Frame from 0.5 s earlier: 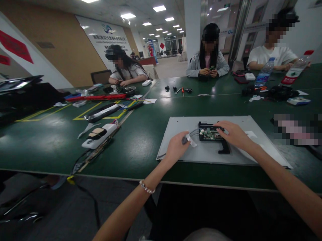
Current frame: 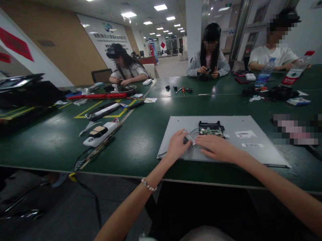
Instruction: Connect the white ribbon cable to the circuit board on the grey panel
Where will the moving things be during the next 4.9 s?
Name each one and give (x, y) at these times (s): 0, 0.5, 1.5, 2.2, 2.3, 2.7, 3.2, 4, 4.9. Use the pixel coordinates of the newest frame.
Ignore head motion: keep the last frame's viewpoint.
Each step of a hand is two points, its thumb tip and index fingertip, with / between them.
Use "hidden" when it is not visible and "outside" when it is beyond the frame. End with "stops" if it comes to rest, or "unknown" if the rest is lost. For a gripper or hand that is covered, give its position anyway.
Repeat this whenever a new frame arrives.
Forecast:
grey flat panel: (215, 139) (215, 139) (215, 139) (215, 139) (215, 139) (215, 139) (215, 139) (216, 140) (182, 129)
long white tape strip: (190, 139) (192, 140) (192, 142) (191, 141) (191, 141) (191, 140) (193, 141) (191, 141) (155, 125)
left hand: (190, 141)/(189, 134) (189, 139)/(193, 134) (190, 142)/(193, 138) (189, 142)/(192, 138) (189, 142)/(192, 138) (189, 142)/(191, 137) (190, 142)/(192, 137) (191, 142)/(194, 132) (193, 145)/(199, 139)
right hand: (202, 150)/(195, 143) (199, 155)/(192, 148) (201, 155)/(192, 150) (201, 154)/(191, 149) (201, 154)/(190, 148) (200, 156)/(190, 149) (204, 154)/(193, 149) (246, 153)/(241, 136) (201, 139)/(203, 128)

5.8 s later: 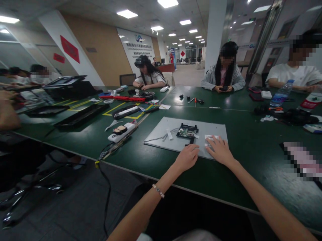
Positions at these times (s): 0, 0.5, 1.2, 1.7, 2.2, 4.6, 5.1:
grey flat panel: (189, 137) (181, 131) (177, 131) stops
circuit board in black bracket: (187, 133) (187, 133) (174, 125) (169, 120) stops
left hand: (196, 154)/(200, 152) (197, 158)/(200, 158) (178, 144)/(178, 130) (174, 126)/(172, 118) (184, 131)/(184, 131) unknown
right hand: (207, 147)/(207, 139) (195, 143)/(195, 135) (188, 140)/(188, 133) stops

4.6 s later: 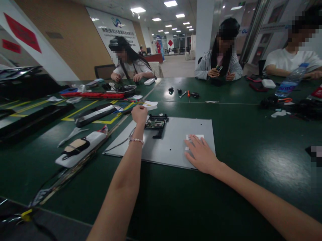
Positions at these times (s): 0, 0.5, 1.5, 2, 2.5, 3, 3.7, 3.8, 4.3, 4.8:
grey flat panel: (167, 141) (167, 141) (206, 183) (243, 235) stops
circuit board in black bracket: (156, 123) (156, 123) (156, 123) (156, 123) (156, 123) (191, 140) (195, 142) (198, 146) (204, 152) (205, 153)
right hand: (185, 153)/(185, 141) (186, 154)/(185, 141) (259, 146)/(247, 136) (277, 138)/(263, 133) (264, 145)/(264, 134) (250, 152)/(250, 140) (249, 153)/(249, 140) (249, 153)/(249, 140) (248, 155)/(246, 141) (248, 155)/(246, 143)

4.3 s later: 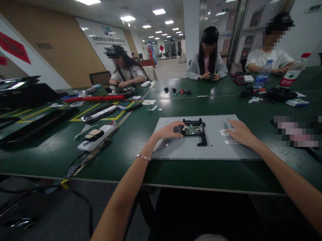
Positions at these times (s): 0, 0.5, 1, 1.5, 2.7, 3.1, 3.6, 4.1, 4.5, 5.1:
circuit board in black bracket: (194, 129) (194, 130) (194, 130) hidden (202, 131) (204, 132) (202, 128) stops
right hand: (227, 129)/(226, 120) (228, 130)/(227, 123) (227, 130)/(227, 124) (228, 130)/(227, 123) (210, 140)/(204, 122) (211, 141)/(206, 123) stops

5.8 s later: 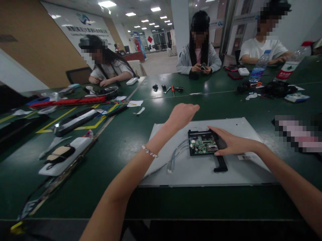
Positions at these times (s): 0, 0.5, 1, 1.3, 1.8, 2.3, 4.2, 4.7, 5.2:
circuit board in black bracket: (203, 144) (205, 144) (206, 145) (206, 145) (206, 145) (206, 145) (206, 155) stops
long white tape strip: (140, 111) (140, 111) (140, 111) (140, 111) (140, 111) (140, 111) (146, 123) (159, 122) (170, 133)
left hand: (192, 111)/(194, 111) (206, 131)/(206, 131) (206, 132)/(206, 133) (207, 131)/(207, 133) (207, 131)/(205, 133) (200, 121)/(200, 120) (139, 124)/(141, 121) (156, 122)/(155, 114) (166, 129)/(168, 126)

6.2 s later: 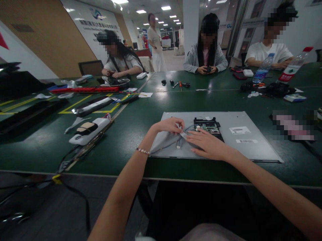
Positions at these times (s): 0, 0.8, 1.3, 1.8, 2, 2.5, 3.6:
grey flat panel: (210, 135) (210, 135) (210, 135) (210, 135) (210, 135) (210, 135) (172, 124)
long white tape strip: (183, 135) (183, 135) (185, 136) (187, 138) (187, 139) (185, 134) (153, 128)
left hand: (183, 134)/(182, 131) (178, 131)/(180, 130) (179, 132)/(182, 134) (186, 137)/(181, 133) (186, 138)/(181, 134) (190, 130)/(184, 129) (184, 117)/(183, 119)
right hand: (192, 151)/(185, 143) (192, 151)/(186, 148) (192, 150)/(186, 148) (194, 149)/(187, 146) (205, 137)/(197, 132) (241, 142)/(233, 130) (194, 129)/(193, 121)

